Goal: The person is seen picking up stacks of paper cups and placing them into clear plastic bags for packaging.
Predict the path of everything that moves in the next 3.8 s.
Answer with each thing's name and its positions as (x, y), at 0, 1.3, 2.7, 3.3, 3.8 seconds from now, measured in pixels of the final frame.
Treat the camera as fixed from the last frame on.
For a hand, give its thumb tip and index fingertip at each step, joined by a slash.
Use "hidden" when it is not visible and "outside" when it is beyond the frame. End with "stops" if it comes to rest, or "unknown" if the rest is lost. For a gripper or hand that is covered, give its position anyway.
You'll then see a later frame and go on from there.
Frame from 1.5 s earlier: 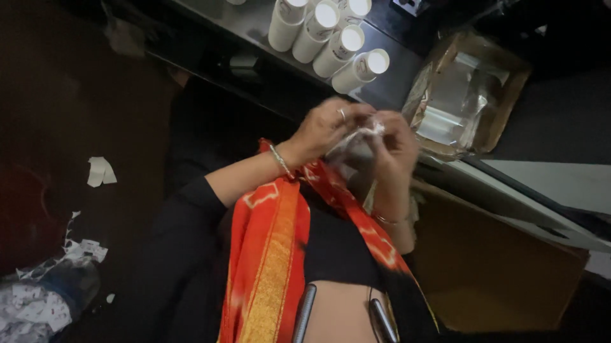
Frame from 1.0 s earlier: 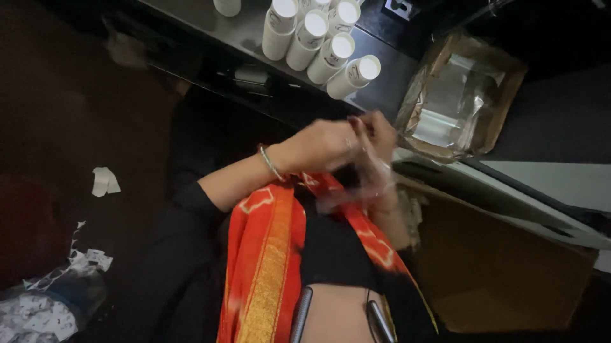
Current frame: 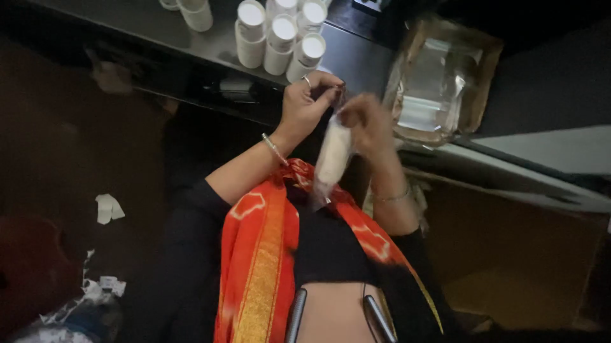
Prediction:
clear plastic bag: hidden (411, 83) (312, 168) (337, 159) (350, 184)
left hand: (334, 93)/(339, 87) (327, 134)/(320, 132) (325, 151)/(320, 155) (327, 151)/(331, 150) (331, 120)/(336, 115)
right hand: (350, 112)/(347, 110) (395, 85)/(394, 76) unknown

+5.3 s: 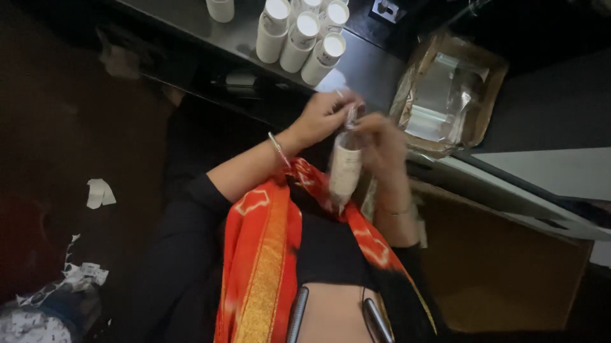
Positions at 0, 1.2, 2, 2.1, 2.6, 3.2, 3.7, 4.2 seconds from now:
stack of white paper cups printed TEA: hidden hidden hidden (580, 49) (285, 119) (318, 85) (299, 65) (311, 67)
left hand: (354, 109)/(360, 101) (350, 134)/(345, 131) (348, 128)/(343, 126) (345, 126)/(340, 124) (260, 83)/(278, 77) (323, 112)/(319, 90) (307, 99)/(301, 101) (324, 97)/(319, 102)

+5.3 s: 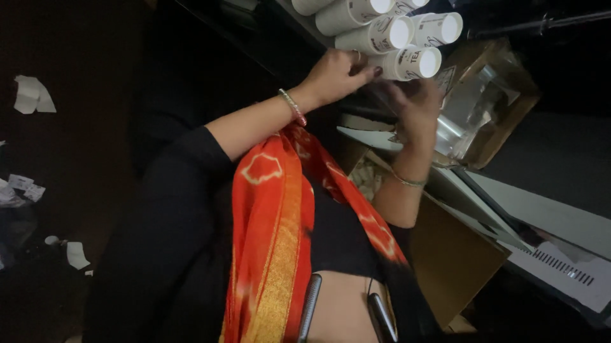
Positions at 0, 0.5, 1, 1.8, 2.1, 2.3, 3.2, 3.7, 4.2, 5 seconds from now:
stack of white paper cups printed TEA: (403, 64) (399, 70) (472, 68) (472, 68) (472, 68) (472, 68) (472, 68) (472, 68) (370, 81) (448, 84)
short stack of white paper cups: hidden (441, 68) (478, 67) (545, 66) stops
clear plastic bag: hidden hidden hidden (467, 89) (417, 123) (419, 140) (400, 161) (454, 104) (345, 95) (471, 85)
left hand: (376, 72)/(368, 69) (389, 75)/(379, 80) (348, 112)/(336, 109) (366, 97)/(355, 106) (405, 87)/(414, 104) (409, 100)/(409, 105) (407, 132)/(398, 134) (421, 61)/(430, 58) (334, 76)/(337, 72) (391, 67)/(392, 68)
right hand: (388, 86)/(401, 68) (429, 71)/(456, 56) (456, 54)/(472, 43) (497, 91)/(502, 94) (459, 125)/(468, 128) (448, 133)/(457, 136) (409, 111)/(413, 117) (490, 59)/(488, 60) (367, 73)/(371, 73) (462, 66)/(460, 53)

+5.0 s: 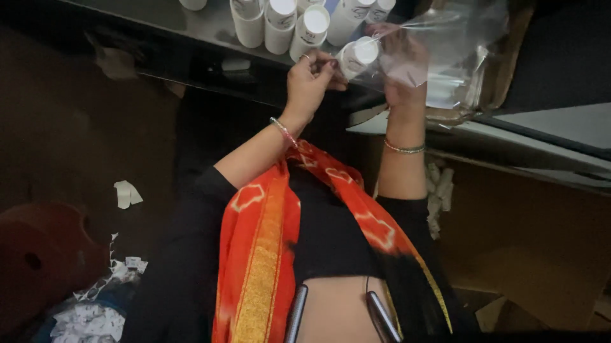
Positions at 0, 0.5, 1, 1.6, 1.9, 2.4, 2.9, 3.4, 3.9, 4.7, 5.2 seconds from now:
stack of white paper cups printed TEA: (356, 58) (355, 83) (351, 153) (412, 160) hidden hidden hidden hidden hidden hidden hidden
stack of white paper cups: (349, 19) (349, 19) (349, 19) (349, 19) (349, 19) (349, 19) (349, 19) (355, 54) (360, 45) (360, 45) (342, 80)
clear plastic bag: (411, 52) (376, 62) (341, 146) (405, 162) hidden hidden hidden hidden hidden hidden hidden
clear plastic bag: hidden hidden hidden hidden hidden (433, 65) (348, 117) (338, 139) (352, 131) (420, 96) (361, 62)
left hand: (332, 61)/(335, 62) (322, 82)/(323, 78) (352, 85)/(355, 90) (342, 113)/(344, 110) (336, 107)/(336, 108) (338, 90)/(338, 97) (346, 84)/(340, 86) (334, 117)/(335, 113) (344, 103)/(357, 88) (355, 76)/(361, 72) (318, 79)/(318, 78)
right hand: (391, 37)/(385, 27) (362, 70)/(364, 60) (362, 100)/(360, 101) (383, 137)/(387, 134) (424, 81)/(425, 82) (432, 64)/(439, 60) (367, 114)/(363, 108) (360, 53)/(382, 36) (355, 109)/(358, 109) (393, 51)/(393, 52) (348, 65)/(347, 64)

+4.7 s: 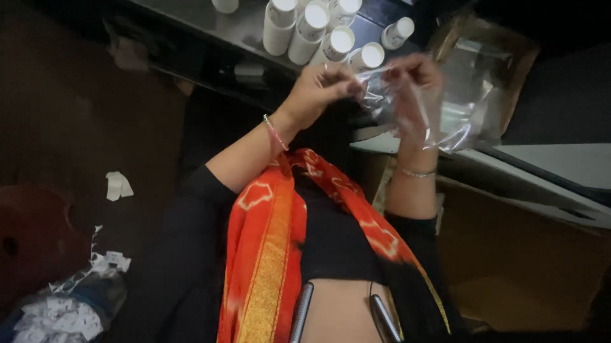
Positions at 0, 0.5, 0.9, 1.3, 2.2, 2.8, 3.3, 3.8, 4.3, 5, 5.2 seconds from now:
stack of white paper cups: (366, 59) (342, 94) (333, 153) (335, 153) hidden hidden hidden hidden hidden hidden hidden
clear plastic bag: (415, 107) (360, 77) (330, 156) (334, 156) hidden hidden hidden hidden hidden hidden hidden
clear plastic bag: hidden hidden hidden hidden (435, 71) (349, 129) (341, 168) (344, 159) (347, 149) (362, 134) (381, 103)
left hand: (352, 88)/(358, 85) (319, 94)/(320, 93) (337, 82)/(340, 75) (346, 144)/(343, 126) (333, 111)/(334, 112) (345, 100)/(344, 102) (335, 130)/(332, 129) (335, 141)/(332, 140) (343, 119)/(355, 102) (348, 127)/(350, 123) (343, 90)/(350, 88)
right hand: (389, 66)/(389, 67) (347, 81)/(346, 80) (348, 103)/(347, 99) (364, 117)/(366, 111) (428, 75)/(427, 66) (351, 134)/(350, 128) unknown

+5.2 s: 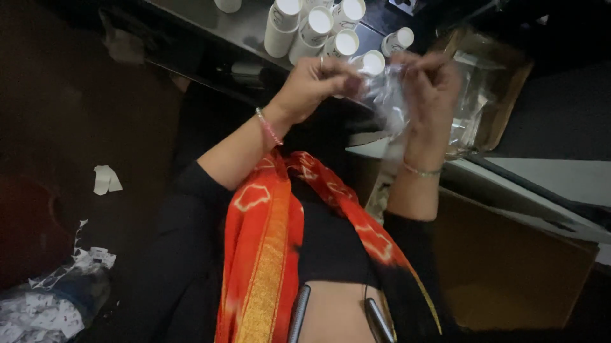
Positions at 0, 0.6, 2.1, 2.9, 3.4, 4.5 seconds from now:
stack of white paper cups: (367, 66) (336, 134) hidden hidden hidden hidden
clear plastic bag: (390, 105) (334, 138) hidden hidden hidden hidden
left hand: (352, 89)/(359, 87) (336, 88)/(339, 82) (222, 130)/(222, 130) (317, 126)/(313, 126) (309, 140)/(310, 144) (306, 143)/(307, 146)
right hand: (406, 63)/(409, 64) (356, 87)/(358, 86) (418, 209)/(421, 206) (323, 146)/(323, 141) (314, 152)/(315, 150) (315, 161)/(312, 159)

